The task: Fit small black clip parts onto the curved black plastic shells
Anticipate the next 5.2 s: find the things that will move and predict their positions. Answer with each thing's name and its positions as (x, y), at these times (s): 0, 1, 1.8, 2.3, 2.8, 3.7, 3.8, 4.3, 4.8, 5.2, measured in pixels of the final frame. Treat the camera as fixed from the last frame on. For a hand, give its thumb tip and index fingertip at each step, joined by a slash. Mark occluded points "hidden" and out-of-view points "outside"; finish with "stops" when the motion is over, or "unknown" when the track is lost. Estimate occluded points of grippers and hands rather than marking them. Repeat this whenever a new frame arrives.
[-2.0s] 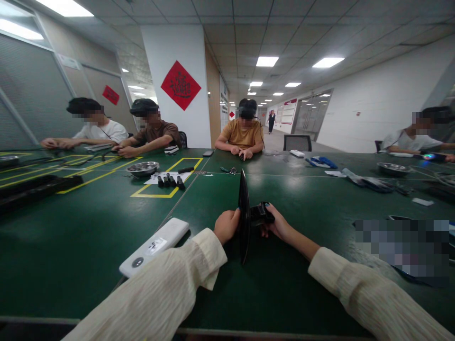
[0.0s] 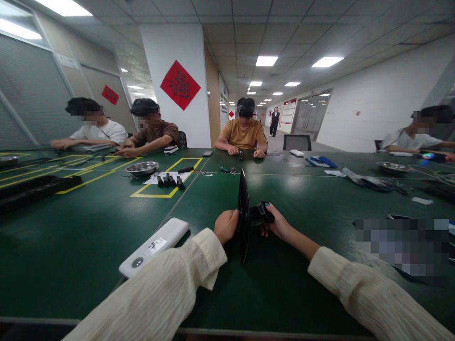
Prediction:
curved black plastic shell: (244, 216) (244, 216) (242, 214) (240, 218) (242, 222) (244, 223) (244, 222) (235, 225) (242, 220) (244, 220)
small black clip part: (261, 214) (262, 214) (263, 205) (261, 203) (260, 202) (249, 203) (249, 203) (244, 207) (316, 187) (316, 187)
left hand: (237, 211)/(238, 226) (240, 211)/(242, 225) (247, 222)/(252, 212) unknown
right hand: (263, 203)/(259, 211) (266, 202)/(258, 203) (261, 205)/(272, 186) (258, 202)/(259, 195) (256, 203)/(256, 197) (246, 206)/(242, 197) (246, 207)/(242, 198) (243, 216)/(238, 198) (215, 263)/(209, 245) (215, 256)/(211, 240)

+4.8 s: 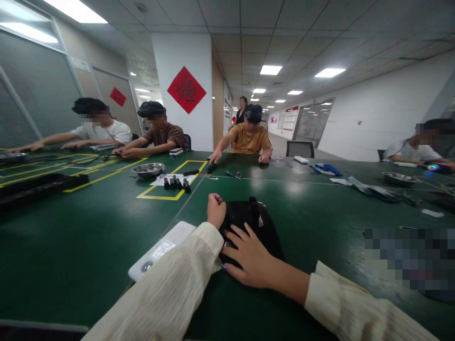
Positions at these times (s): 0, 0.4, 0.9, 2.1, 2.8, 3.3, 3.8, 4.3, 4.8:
curved black plastic shell: (252, 225) (254, 225) (257, 226) (298, 212) (317, 206) (325, 207) (329, 207) (330, 207) (335, 208)
left hand: (222, 205)/(219, 199) (224, 205)/(222, 200) (228, 205)/(228, 202) (228, 207)/(229, 204) stops
right hand: (224, 269)/(218, 250) (224, 262)/(220, 245) (222, 257)/(218, 240) (269, 218)/(268, 208) (295, 208)/(290, 202) (303, 208)/(297, 202) (306, 209)/(300, 202) (306, 209)/(300, 203) (310, 208)/(307, 204)

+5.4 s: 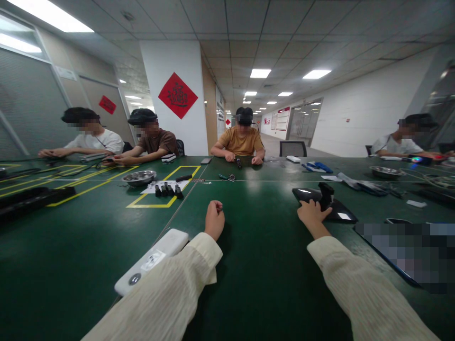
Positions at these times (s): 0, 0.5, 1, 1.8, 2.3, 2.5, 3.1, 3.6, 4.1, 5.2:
small black clip part: (326, 194) (326, 194) (326, 194) (326, 194) (326, 194) (326, 194) (326, 194) (326, 194) (326, 194) (335, 189)
left hand: (219, 213)/(221, 207) (218, 212)/(218, 204) (219, 212)/(220, 206) (221, 214)/(224, 210) (222, 215)/(225, 210) (223, 216)/(226, 211) (226, 218)/(228, 213) (229, 219)/(228, 218) (233, 223)/(232, 223) (231, 218)/(237, 217)
right hand: (303, 207)/(299, 203) (303, 207)/(299, 203) (303, 208)/(301, 202) (306, 208)/(301, 203) (310, 209)/(303, 205) (309, 209)/(303, 206) (308, 209)/(304, 206) (306, 208)/(304, 207) (305, 208)/(304, 207) (313, 196)/(324, 188)

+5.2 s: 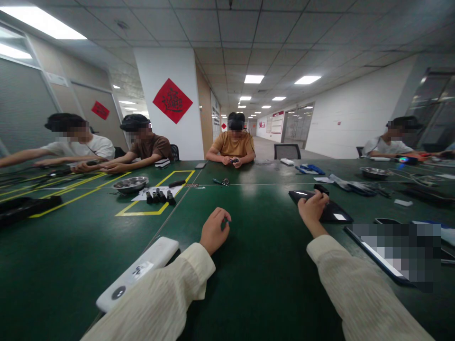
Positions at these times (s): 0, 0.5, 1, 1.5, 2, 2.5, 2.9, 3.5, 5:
curved black plastic shell: (326, 207) (326, 207) (326, 207) (326, 207) (326, 207) (317, 206) (318, 206) (279, 200) (254, 250)
small black clip part: (321, 192) (322, 193) (318, 182) (233, 205) (220, 222) stops
left hand: (224, 224)/(229, 223) (218, 217)/(221, 213) (217, 219)/(220, 215) (212, 216)/(213, 210) (213, 218)/(218, 214) (218, 220)/(222, 218) (218, 220)/(223, 218) (217, 220)/(221, 218) (213, 220)/(214, 214)
right hand: (306, 199)/(316, 190) (319, 194)/(330, 192) (320, 184)/(319, 184) (240, 210)/(237, 203) (254, 214)/(245, 197) (304, 202)/(326, 195) (299, 205)/(317, 194) (266, 212)/(276, 200) (303, 207)/(302, 205)

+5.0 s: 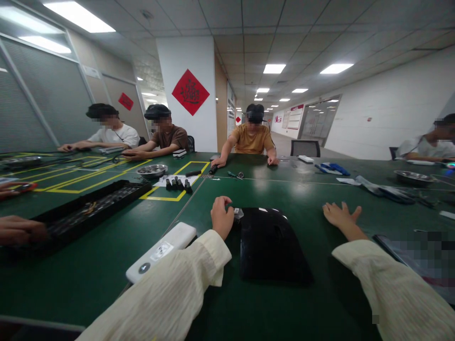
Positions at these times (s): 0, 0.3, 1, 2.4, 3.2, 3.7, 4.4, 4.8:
small black clip part: (237, 215) (237, 215) (237, 215) (237, 215) (240, 211) (253, 209) (264, 211) (266, 215)
left hand: (228, 210)/(230, 204) (228, 209)/(230, 204) (214, 203)/(214, 201) unknown

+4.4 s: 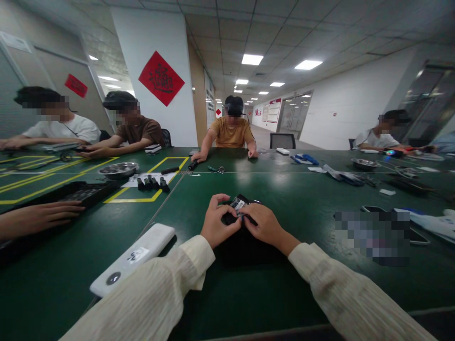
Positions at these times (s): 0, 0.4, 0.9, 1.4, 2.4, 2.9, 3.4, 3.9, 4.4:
small black clip part: (236, 207) (235, 211) (236, 211) (238, 215) stops
left hand: (238, 219)/(235, 219) (237, 220)/(229, 208) (239, 222)/(230, 209) (240, 225)/(235, 213) (240, 225)/(238, 211) (241, 225)/(239, 212) (243, 229)/(238, 207) (238, 230)/(238, 204) (237, 230)/(241, 209)
right hand: (246, 218)/(238, 213) (244, 220)/(237, 219) (247, 220)/(240, 222) (247, 215)/(243, 213) (248, 213)/(244, 213) (249, 212)/(245, 212) (251, 220)/(241, 211) (245, 224)/(237, 221) (243, 221)/(239, 223)

